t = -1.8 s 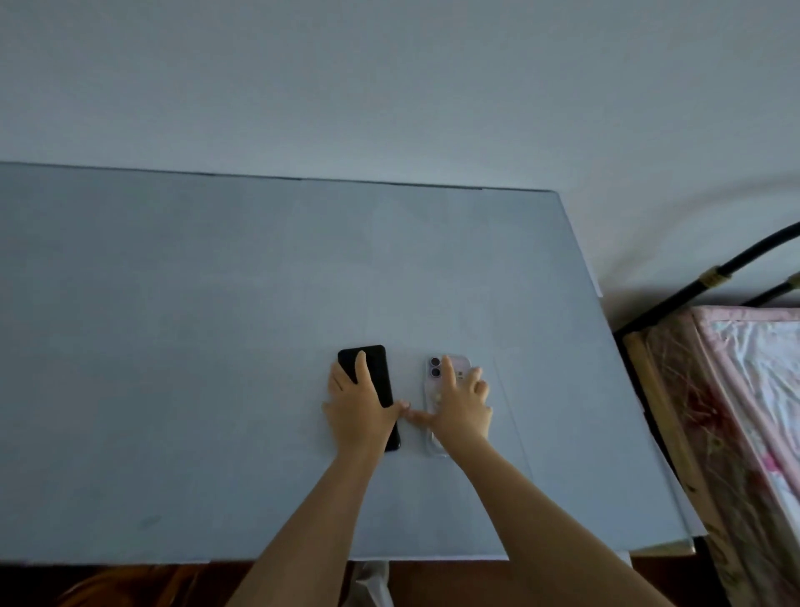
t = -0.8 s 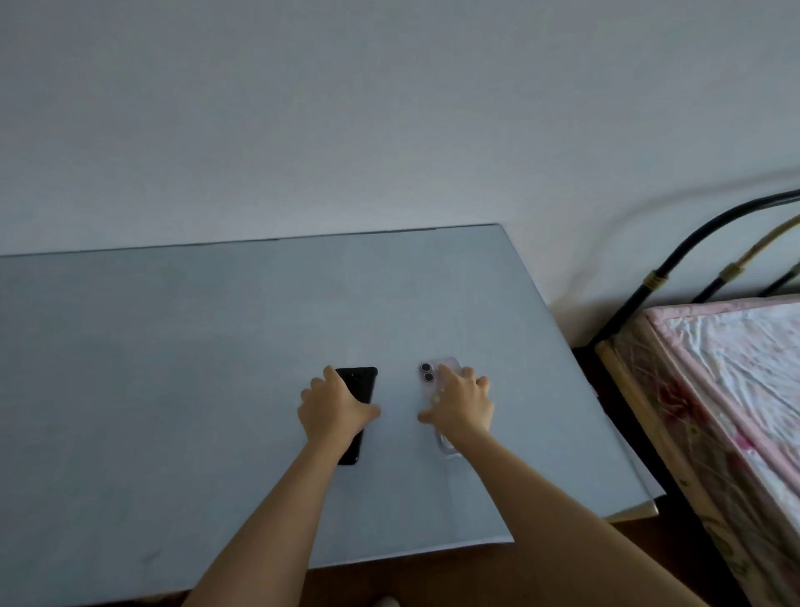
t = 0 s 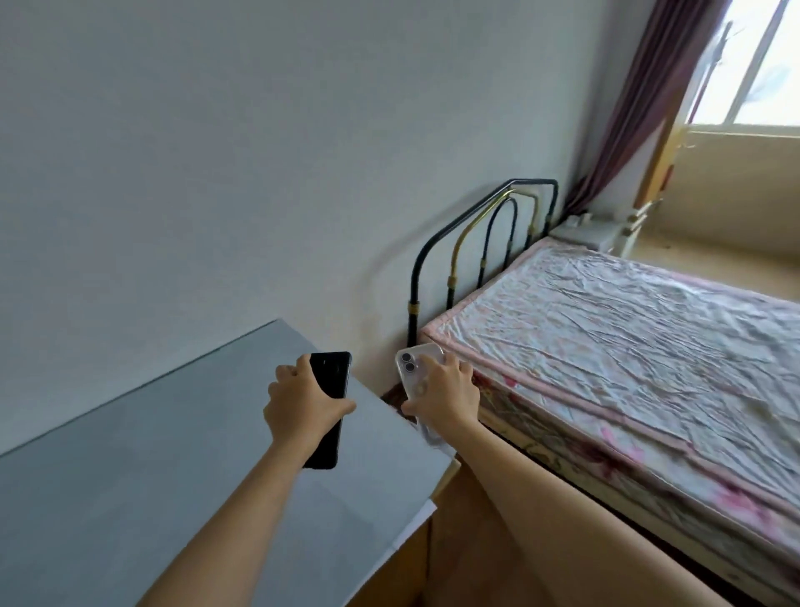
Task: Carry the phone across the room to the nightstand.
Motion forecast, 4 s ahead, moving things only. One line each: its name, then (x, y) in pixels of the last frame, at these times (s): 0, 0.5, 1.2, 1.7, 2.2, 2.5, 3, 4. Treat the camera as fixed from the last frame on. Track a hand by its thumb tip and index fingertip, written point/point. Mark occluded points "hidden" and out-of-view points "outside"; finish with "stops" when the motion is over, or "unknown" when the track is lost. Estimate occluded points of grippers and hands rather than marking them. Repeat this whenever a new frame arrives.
black phone: (324, 409) (480, 442) outside hidden hidden hidden hidden hidden
lilac phone with flower grip: (426, 393) (616, 476) outside hidden hidden hidden hidden hidden
left hand: (351, 405)/(309, 364) (519, 450)/(476, 374) outside unknown
right hand: (404, 403)/(420, 356) (579, 468)/(620, 419) unknown

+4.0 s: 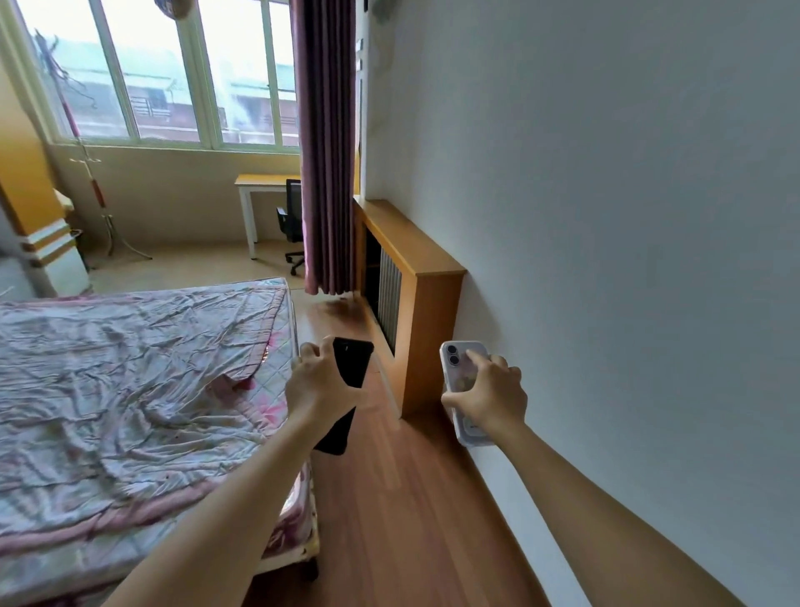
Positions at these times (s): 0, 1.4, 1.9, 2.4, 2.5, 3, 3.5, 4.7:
black phone: (342, 395) (347, 267) (329, 245) (313, 222) (309, 220) (294, 206) (296, 195) (250, 177)
lilac phone with flower grip: (470, 392) (420, 265) (386, 239) (361, 217) (356, 216) (335, 202) (333, 191) (277, 168)
left hand: (365, 392)/(331, 342) (360, 262)/(334, 242) (340, 241)/(317, 226) (322, 219)/(302, 207) (317, 217)/(298, 206) (301, 204)/(286, 193) (303, 193)/(289, 184) (255, 174)/(238, 167)
right hand: (441, 392)/(468, 347) (406, 266)/(416, 246) (374, 238)/(382, 223) (351, 216)/(357, 204) (346, 215)/(352, 203) (326, 201)/(332, 191) (325, 190)/(330, 182) (272, 168)/(271, 164)

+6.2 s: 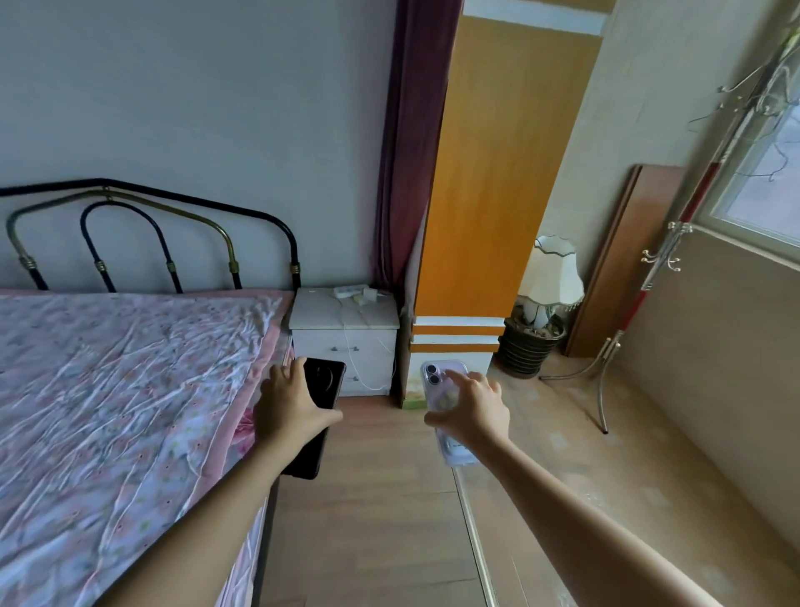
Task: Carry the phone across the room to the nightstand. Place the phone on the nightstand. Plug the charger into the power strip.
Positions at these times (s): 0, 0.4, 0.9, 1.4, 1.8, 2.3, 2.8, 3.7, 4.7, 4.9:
black phone: (312, 417) (329, 355) (303, 296) (296, 254) (303, 250) (302, 264) (306, 296) (310, 311) stops
lilac phone with flower grip: (450, 411) (439, 334) (386, 280) (360, 248) (353, 239) (340, 254) (331, 294) (331, 312) stops
left hand: (337, 416)/(305, 363) (350, 352)/(315, 316) (320, 293)/(295, 268) (307, 254)/(289, 233) (312, 249)/(295, 233) (310, 263)/(296, 252) (313, 295)/(302, 287) (319, 310)/(304, 305) (343, 295)/(340, 287) (343, 294)/(339, 286)
right hand: (425, 414)/(443, 367) (421, 339)/(428, 306) (373, 283)/(379, 260) (348, 248)/(357, 232) (343, 240)/(347, 228) (330, 254)/(335, 246) (321, 291)/(333, 281) (319, 309)/(334, 301) (348, 293)/(351, 296) (350, 288)/(353, 290)

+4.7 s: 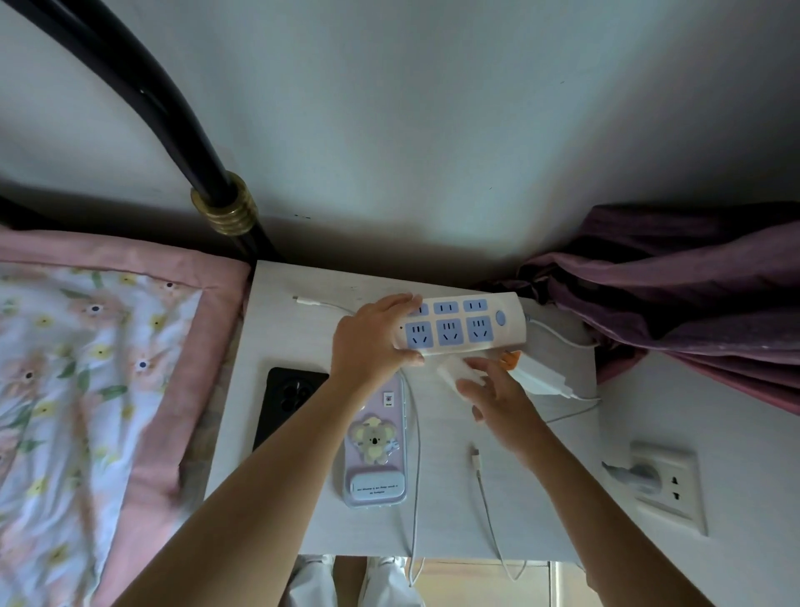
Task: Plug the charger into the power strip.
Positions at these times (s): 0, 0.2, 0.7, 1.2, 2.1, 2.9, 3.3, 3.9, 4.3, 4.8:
small white charger: (458, 373) (483, 365) (443, 339) (428, 336) (423, 336) (422, 339) (409, 339) (416, 340) (421, 341) (427, 342)
large white and orange charger: (535, 373) (535, 373) (535, 373) (535, 373) (535, 373) (535, 373) (535, 373) (535, 373) (510, 367) (525, 331)
left hand: (425, 354)/(416, 297) (425, 354)/(415, 292) (424, 356)/(415, 296) (425, 355)/(413, 297) (420, 351)/(410, 297) (412, 361)/(409, 295) (408, 359)/(410, 304) (455, 371)/(458, 338) (442, 382)/(450, 395) (458, 358)/(446, 299)
right hand: (452, 381)/(455, 365) (464, 369)/(473, 356) (434, 335)/(453, 335) (427, 331)/(446, 332) (418, 331)/(442, 338) (422, 331)/(434, 324) (425, 335)/(431, 323) (491, 338)/(506, 349) (516, 390)/(519, 354) (519, 335)/(517, 308)

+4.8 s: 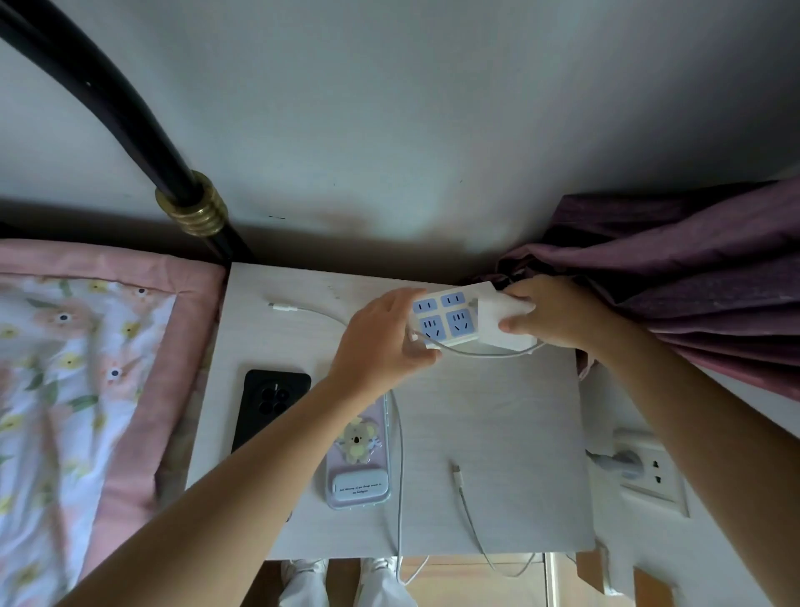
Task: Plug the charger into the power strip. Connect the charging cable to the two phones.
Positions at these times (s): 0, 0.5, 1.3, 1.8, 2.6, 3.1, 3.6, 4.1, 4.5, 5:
black phone: (264, 419) (264, 419) (264, 419) (264, 419) (264, 419) (264, 419) (264, 419) (264, 419) (266, 442) (306, 370)
large white and orange charger: (504, 320) (483, 325) (484, 326) (479, 326) (474, 323) stops
white charging cable: (402, 451) (402, 451) (402, 451) (402, 451) (402, 451) (412, 440) (391, 500) (252, 559) (239, 547) (226, 445)
left hand: (439, 351)/(425, 291) (412, 362)/(401, 291) (409, 358)/(402, 293) (410, 359)/(402, 294) (383, 360)/(383, 300) (302, 331)/(302, 328) (304, 341)/(321, 360) (231, 444)/(254, 449) (207, 442)/(230, 446) (213, 441)/(240, 438)
right hand: (499, 325)/(496, 298) (474, 318)/(475, 309) (470, 318)/(462, 312) (472, 319)/(467, 319) (464, 317)/(460, 309) (405, 263)/(419, 261) (318, 316)/(313, 319) (284, 436)/(294, 429) (252, 445)/(275, 437) (287, 369)/(298, 366)

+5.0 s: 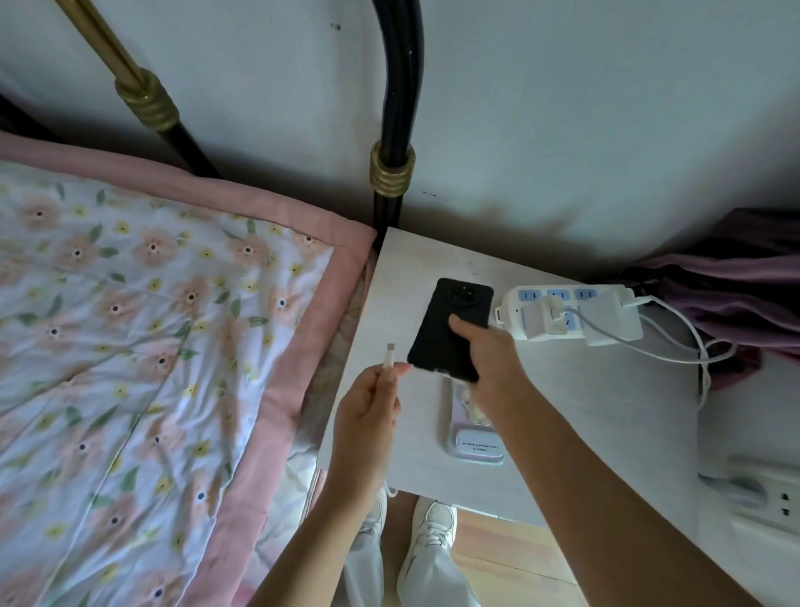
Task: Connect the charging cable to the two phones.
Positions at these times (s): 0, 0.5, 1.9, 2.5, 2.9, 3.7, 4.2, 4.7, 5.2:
black phone: (451, 329) (449, 310) (448, 328) (432, 336) stops
white charging cable: (389, 375) (432, 351) (413, 389) (411, 456) stops
off-white braided charging cable: (650, 355) (650, 355) (650, 355) (650, 355) (650, 355) (641, 390) (652, 395) (712, 329) (668, 304)
left hand: (386, 368)/(409, 370) (430, 347)/(445, 360) (418, 372)/(438, 390) (409, 356)/(403, 345) (486, 389)/(483, 358) (684, 351)/(709, 366) (674, 336)/(694, 364) (667, 380)/(708, 373) (682, 396)/(675, 400)
right hand: (442, 323)/(448, 324) (442, 304)/(448, 307) (443, 322)/(452, 319) (506, 369)/(503, 358) (640, 380)/(642, 375) (698, 385)/(704, 383) (688, 385)/(693, 388) (675, 320)/(687, 323) (651, 297)/(653, 302)

